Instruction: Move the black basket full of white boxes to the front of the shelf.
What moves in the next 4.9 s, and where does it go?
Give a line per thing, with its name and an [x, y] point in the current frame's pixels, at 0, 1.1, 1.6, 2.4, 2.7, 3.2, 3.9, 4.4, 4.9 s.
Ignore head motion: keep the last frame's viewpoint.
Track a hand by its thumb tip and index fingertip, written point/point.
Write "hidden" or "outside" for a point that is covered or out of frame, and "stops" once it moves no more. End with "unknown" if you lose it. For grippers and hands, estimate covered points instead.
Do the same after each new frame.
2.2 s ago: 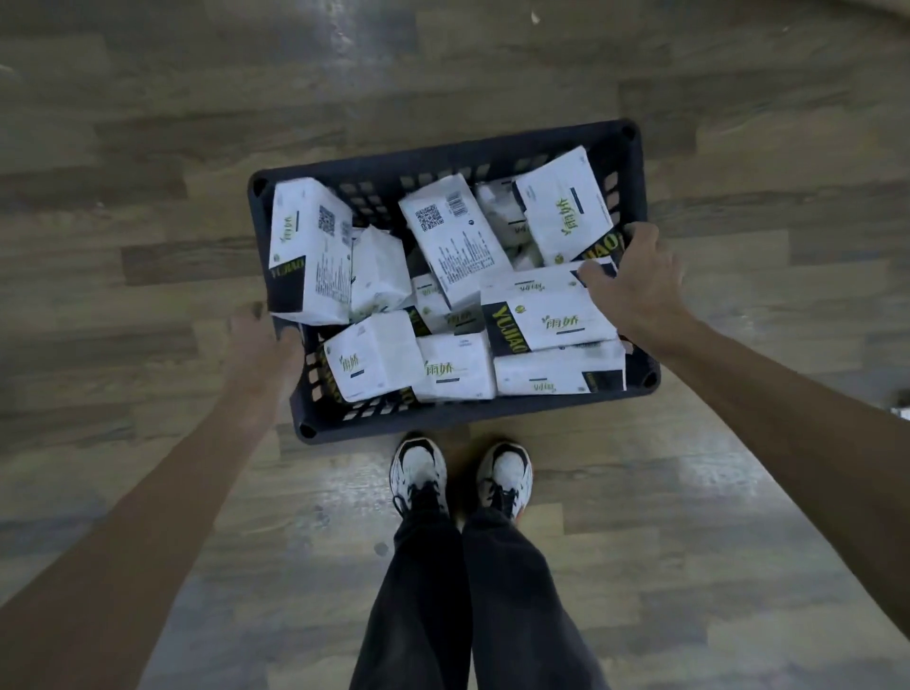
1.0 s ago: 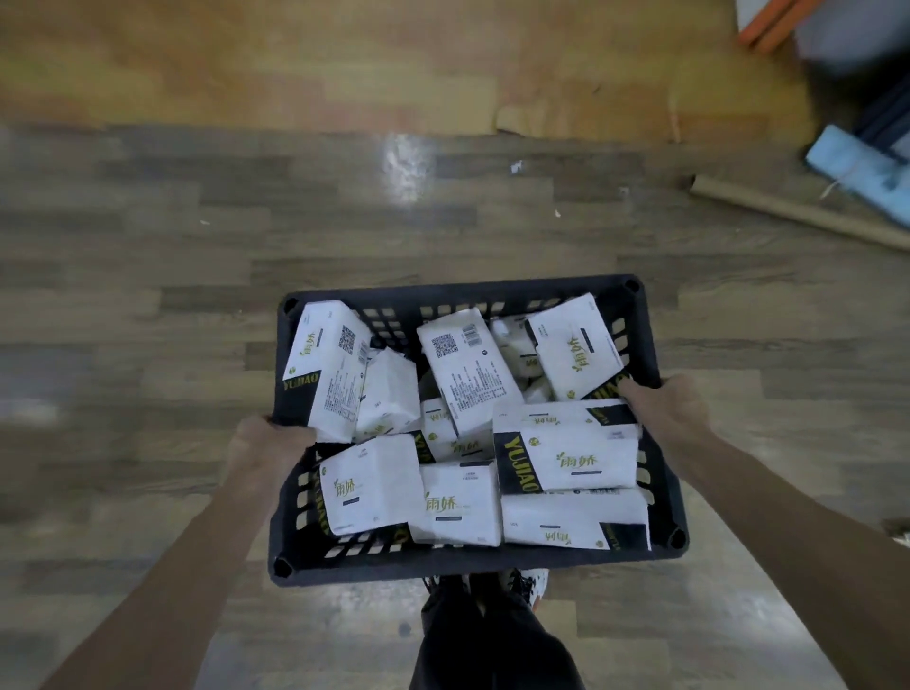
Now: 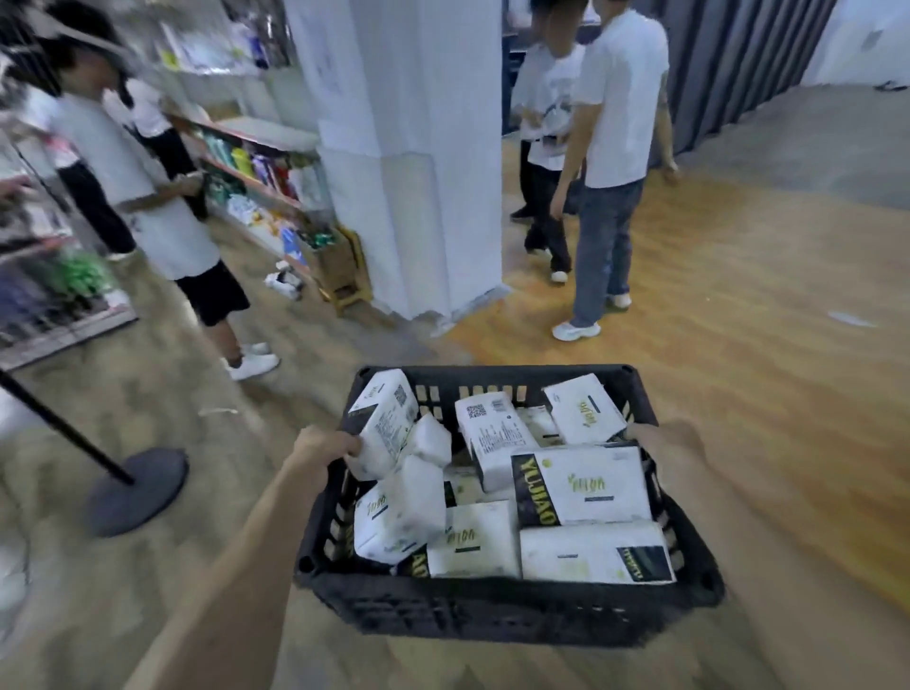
black plastic basket: [500, 498] [155, 406] outside outside outside outside outside outside outside
left hand: [364, 452]/[347, 448] outside outside outside unknown
right hand: [624, 436]/[634, 452] [190, 318]/[211, 320] outside outside outside outside outside outside outside

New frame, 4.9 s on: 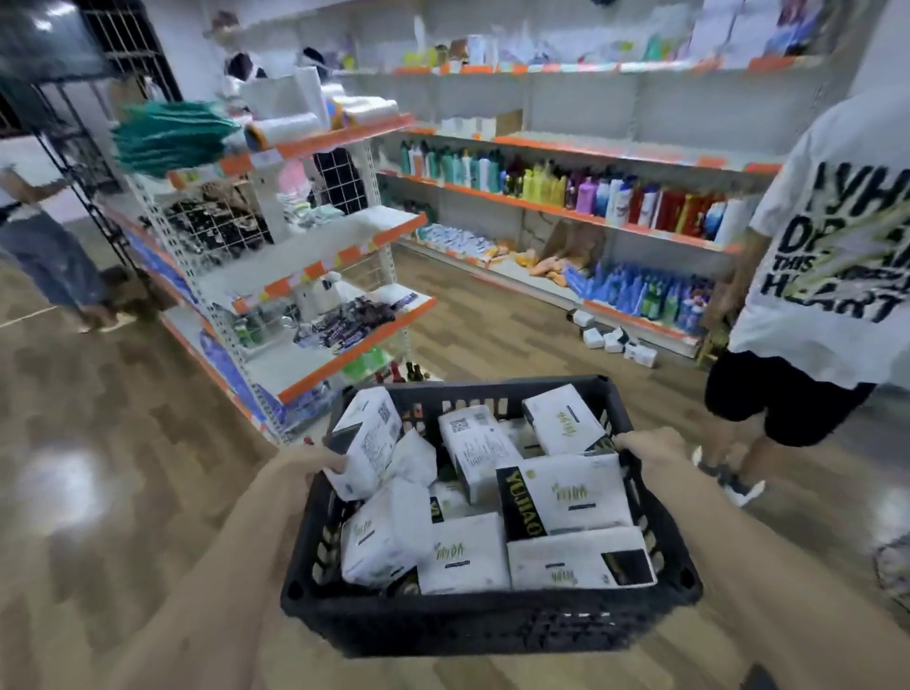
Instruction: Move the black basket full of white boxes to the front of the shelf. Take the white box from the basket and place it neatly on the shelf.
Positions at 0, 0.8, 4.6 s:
black plastic basket: [486, 512] [505, 264] [522, 275]
left hand: [347, 471]/[343, 470] [446, 251]/[440, 257] [497, 276]/[495, 277]
right hand: [616, 452]/[625, 452] [582, 263]/[586, 266] [551, 280]/[552, 284]

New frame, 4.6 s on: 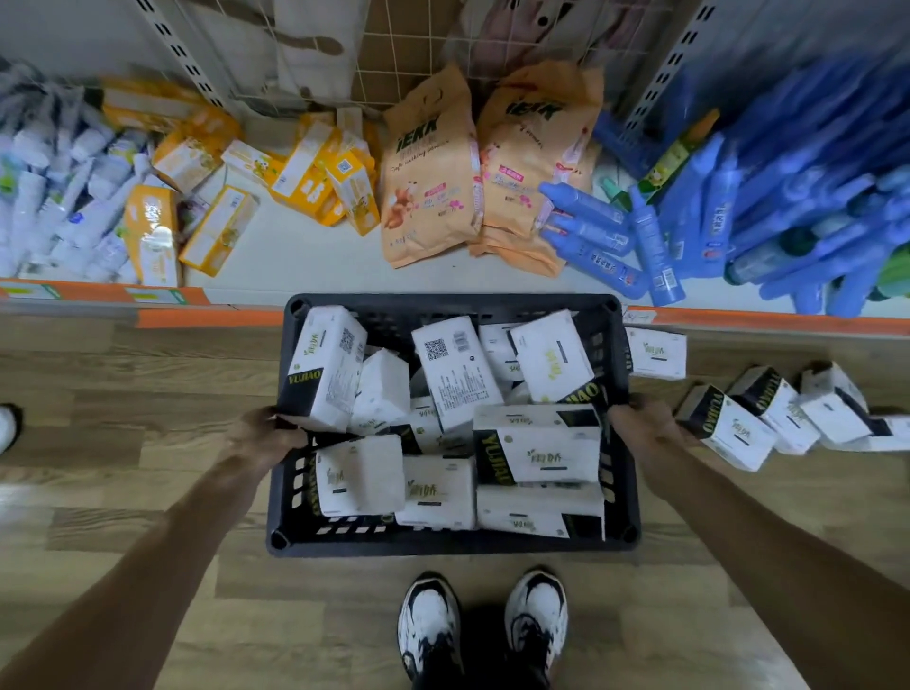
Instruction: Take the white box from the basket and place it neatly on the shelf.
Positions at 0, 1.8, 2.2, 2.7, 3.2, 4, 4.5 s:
black plastic basket: [455, 423] [584, 274] stops

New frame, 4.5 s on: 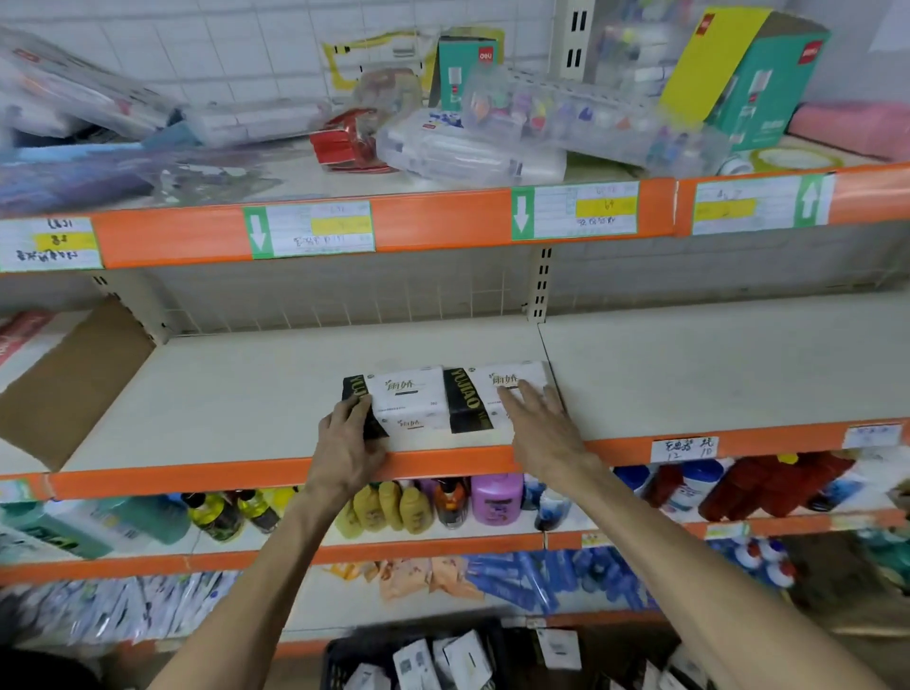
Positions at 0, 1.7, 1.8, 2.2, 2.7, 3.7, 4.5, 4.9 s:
white and black tissue box: [397, 403] [408, 325] stops
white and black tissue box: [498, 396] [494, 321] stops
white and black tissue box: hidden hidden outside outside outside outside outside [364, 665]
white and black tissue box: [469, 660] [469, 660] [469, 660] [469, 660] [469, 660] [469, 660] [451, 687] [433, 641]

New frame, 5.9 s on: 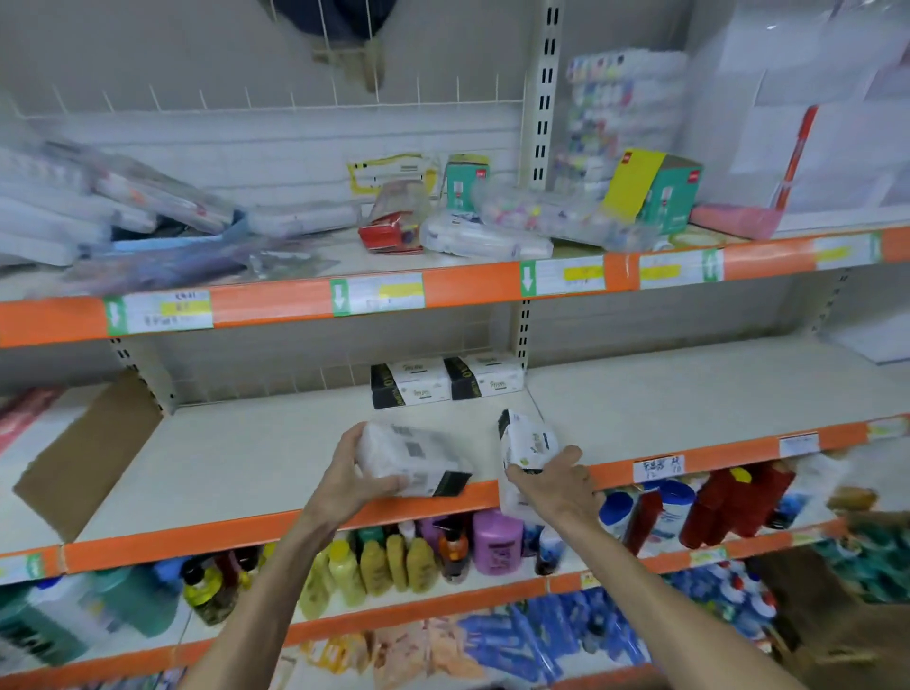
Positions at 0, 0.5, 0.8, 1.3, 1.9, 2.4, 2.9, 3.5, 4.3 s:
white and black tissue box: [412, 461] [435, 459] [433, 458] [409, 430] [432, 439] [428, 439] [425, 426] [418, 409] [419, 402]
white and black tissue box: [526, 455] [523, 437] [521, 433] [524, 431] [523, 426] [517, 424] [511, 416] [500, 396] [504, 393]
left hand: [409, 479]/[378, 428] [423, 496]/[396, 439] [416, 505]/[404, 448] [404, 446]/[377, 455] [418, 464]/[403, 454] [430, 454]/[405, 427] [413, 455]/[383, 426] [401, 451]/[379, 409] [419, 468]/[410, 417]
right hand: [508, 469]/[559, 463] [520, 420]/[552, 422] [547, 434]/[521, 408] [534, 440]/[526, 423] [522, 462]/[516, 420] [513, 432]/[514, 399] [528, 434]/[525, 398] [529, 418]/[512, 384] [471, 449]/[462, 401]

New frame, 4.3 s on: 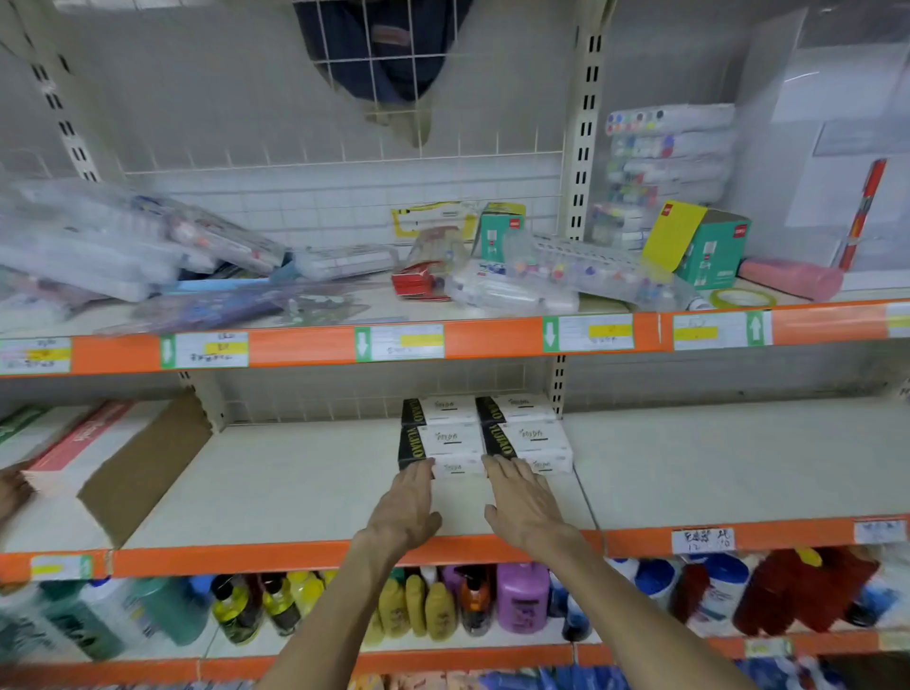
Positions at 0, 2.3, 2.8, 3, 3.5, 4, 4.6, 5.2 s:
white and black tissue box: hidden outside outside outside [397, 661] [419, 539] [433, 516] [421, 513]
white and black tissue box: hidden outside outside outside [512, 689] [556, 565] [551, 512] [558, 509]
left hand: [436, 515]/[432, 460] outside outside unknown
right hand: [490, 501]/[485, 449] outside outside outside outside/[543, 631] [553, 592]/[580, 519] [560, 517]/[565, 489] [574, 466]/[574, 502]

